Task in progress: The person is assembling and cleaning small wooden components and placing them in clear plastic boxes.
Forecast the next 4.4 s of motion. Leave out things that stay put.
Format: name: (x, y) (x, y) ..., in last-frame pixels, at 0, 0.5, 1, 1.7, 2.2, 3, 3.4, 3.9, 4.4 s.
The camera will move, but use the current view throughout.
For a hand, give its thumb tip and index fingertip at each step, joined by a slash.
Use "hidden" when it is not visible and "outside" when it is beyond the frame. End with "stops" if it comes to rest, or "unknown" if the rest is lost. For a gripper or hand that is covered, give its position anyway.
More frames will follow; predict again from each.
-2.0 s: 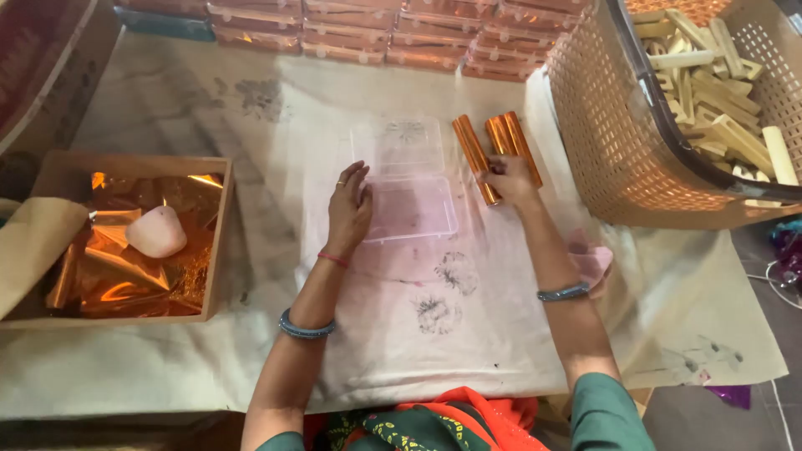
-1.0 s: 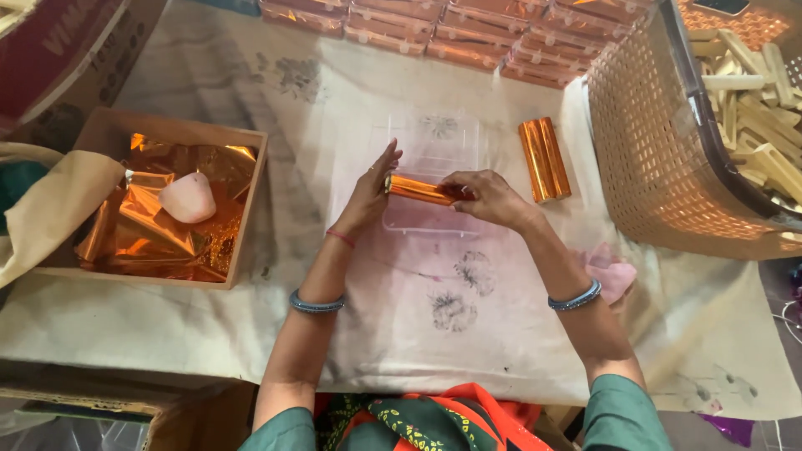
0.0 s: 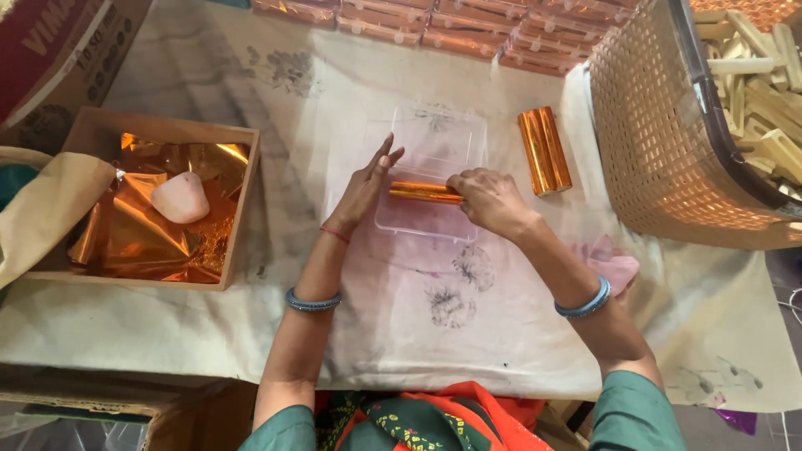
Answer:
orange foil-wrapped stick: (430, 193) (420, 184) (438, 185) (442, 187) (449, 185) (454, 191) (454, 190) (467, 179) (472, 171)
left hand: (387, 156)/(388, 132) (397, 196)/(402, 149) (394, 196)/(402, 181) (393, 196)/(398, 178) (397, 194)/(397, 177) (391, 186)/(396, 169) (389, 185)/(392, 173) (399, 183)/(391, 145) (398, 178)/(396, 155)
right hand: (463, 202)/(453, 188) (446, 201)/(438, 184) (452, 203)/(446, 179) (464, 212)/(470, 193) (465, 205)/(467, 186) (465, 200)/(470, 187) (474, 192)/(477, 174) (464, 185)/(468, 164) (449, 181)/(454, 167)

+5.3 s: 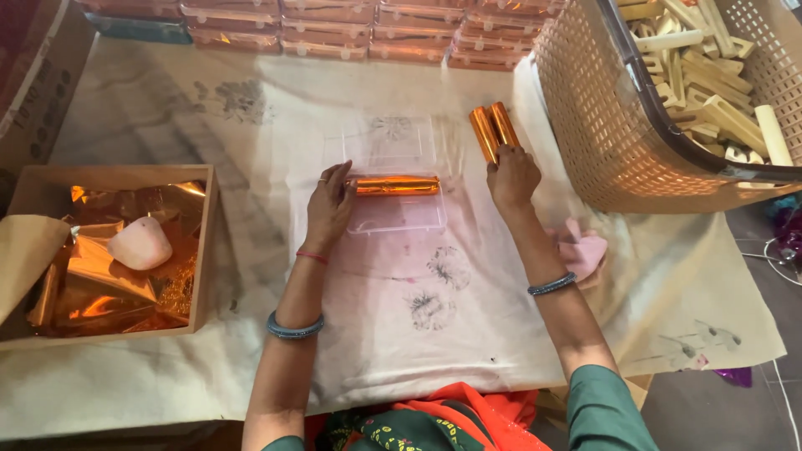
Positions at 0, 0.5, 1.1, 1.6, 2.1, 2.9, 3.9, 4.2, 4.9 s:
orange foil-wrapped stick: (489, 140) (479, 149) (390, 189) (386, 187) (389, 185) (389, 185) (394, 179) (395, 179) (388, 179)
left hand: (354, 181)/(349, 163) (351, 182)/(347, 162) (343, 185)/(347, 163) (345, 183)/(348, 163) (373, 207)/(348, 163) (371, 207)/(350, 163) (369, 204)/(364, 184) (371, 205)/(361, 177) (362, 191)/(355, 164)
right hand: (492, 163)/(499, 154) (485, 164)/(497, 147) (421, 205)/(403, 182) (422, 214)/(406, 195) (428, 211)/(419, 184) (429, 208)/(415, 187) (435, 199)/(436, 183) (443, 188)/(442, 181) (494, 153)/(512, 151)

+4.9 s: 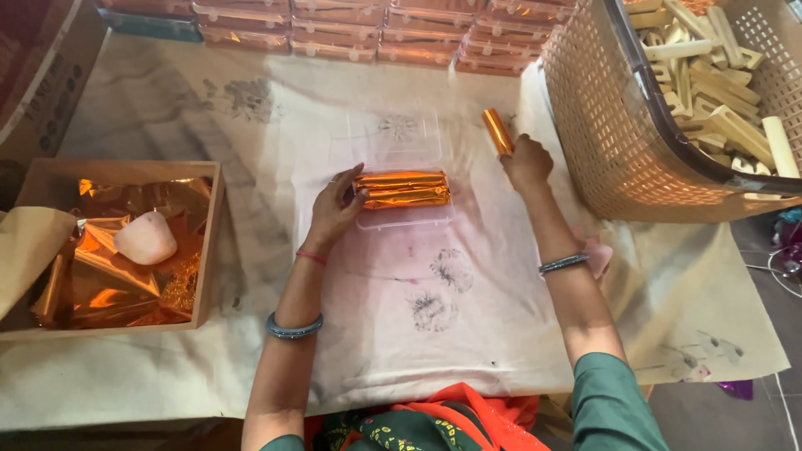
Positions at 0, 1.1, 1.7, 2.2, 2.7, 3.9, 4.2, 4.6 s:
orange foil-wrapped stick: (503, 140) (400, 197) (416, 184) (395, 187) (396, 192) (402, 208) stops
left hand: (367, 192)/(361, 165) (359, 190)/(358, 164) (341, 168)/(358, 145) (393, 189)/(398, 186) (391, 195)/(395, 188) (380, 221)/(375, 201) stops
right hand: (499, 157)/(517, 156) (421, 213)/(413, 191) (432, 201)/(416, 178) (414, 209)/(406, 184) (430, 212)/(416, 185) (427, 224)/(410, 199) (460, 209)/(452, 182) (446, 217)/(439, 197)

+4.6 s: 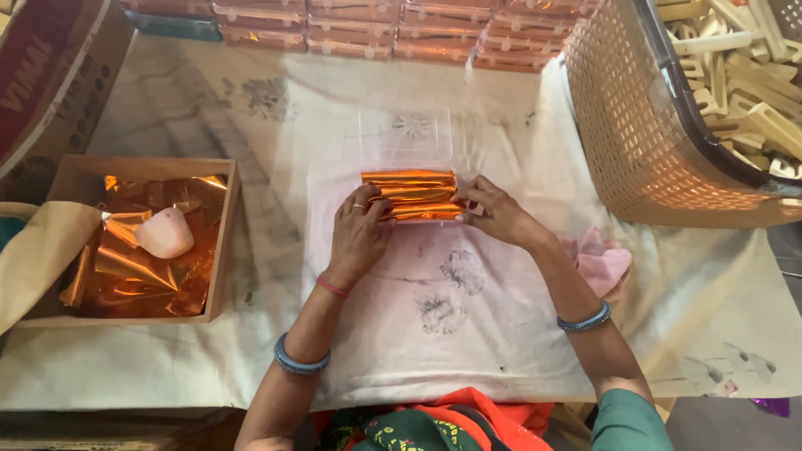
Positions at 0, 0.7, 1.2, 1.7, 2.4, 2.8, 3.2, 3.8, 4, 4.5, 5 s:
clear plastic box with hinged lid: (409, 192) (409, 192) (415, 185) (445, 166) stops
orange foil-wrapped stick: (420, 210) (417, 214) (447, 186) stops
left hand: (393, 224)/(389, 205) (378, 210)/(375, 187) (366, 181)/(358, 159) (402, 169)/(393, 141) (406, 172)/(406, 152) (406, 172)/(404, 153) (404, 175)/(402, 154) (404, 176)/(403, 153) (404, 177)/(404, 153) (405, 175)/(405, 152) (391, 161)/(381, 136)
right hand: (461, 220)/(454, 199) (461, 215)/(458, 206) (472, 188)/(474, 166) (499, 170)/(496, 156) (488, 163)/(499, 143) (476, 185)/(477, 164) (463, 196)/(455, 181) (491, 201)/(492, 191) (491, 199)/(487, 186) (502, 190)/(491, 169) (503, 157)/(506, 141)

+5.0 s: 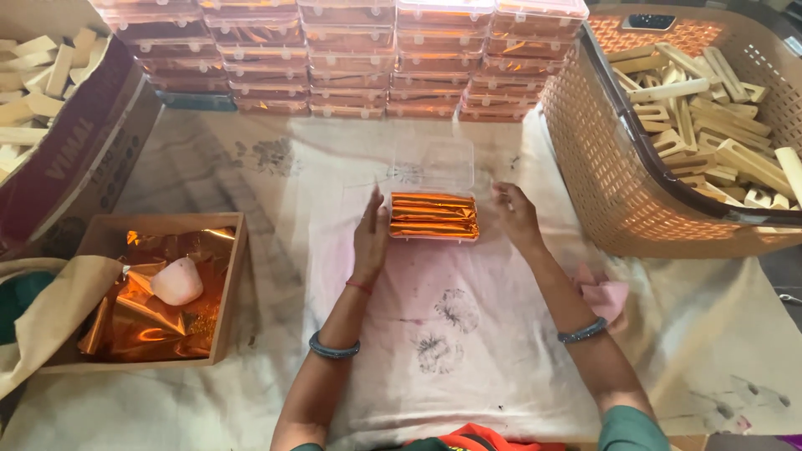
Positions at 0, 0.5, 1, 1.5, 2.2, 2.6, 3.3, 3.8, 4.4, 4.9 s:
clear plastic box with hinged lid: (434, 210) (437, 212) (434, 217) (433, 216) (439, 206) (437, 205) (435, 203) (438, 201) outside outside
left hand: (383, 209)/(374, 188) (393, 213)/(383, 199) (390, 210)/(379, 198) (396, 214)/(390, 203) (422, 241)/(396, 185) (410, 232)/(390, 187) (414, 232)/(391, 187) (417, 232)/(392, 187) (402, 225)/(390, 204) (402, 232)/(402, 223)
right hand: (488, 201)/(490, 187) (487, 181)/(481, 169) (468, 204)/(467, 187) (465, 210)/(464, 204) (475, 202)/(475, 188) (475, 202)/(475, 185) (470, 204)/(472, 189) (475, 202)/(473, 185) outside outside

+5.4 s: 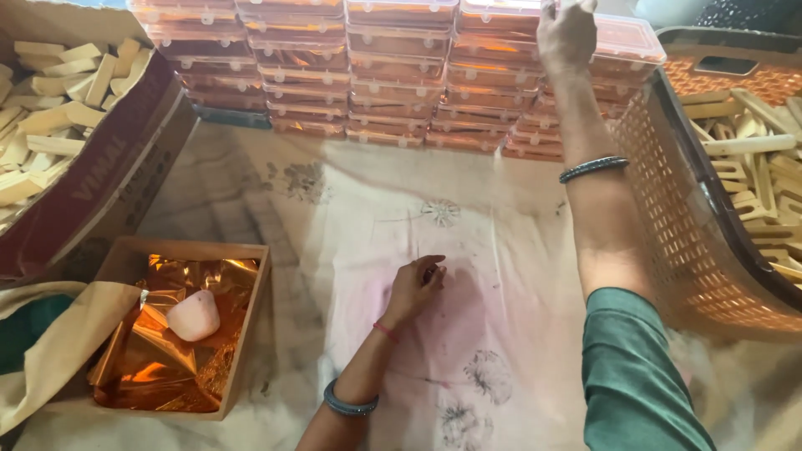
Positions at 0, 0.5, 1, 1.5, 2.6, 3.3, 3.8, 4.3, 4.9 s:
pale slotted wooden piece: hidden hidden hidden hidden outside (553, 280) (458, 281) (453, 284) (450, 283)
left hand: (444, 269)/(442, 258) (444, 266)/(445, 256) (446, 275)/(451, 263) (446, 278)/(454, 266) (452, 274)/(457, 266) (531, 313)/(507, 246) (466, 283)/(458, 255) (461, 286)/(465, 268) (440, 259)/(463, 279)
right hand: outside/(563, 5) (562, 120)/(572, 88) outside (763, 291)/(743, 242) outside (562, 260)/(574, 257) (731, 244)/(739, 216) (723, 209)/(731, 204) outside/(768, 183)

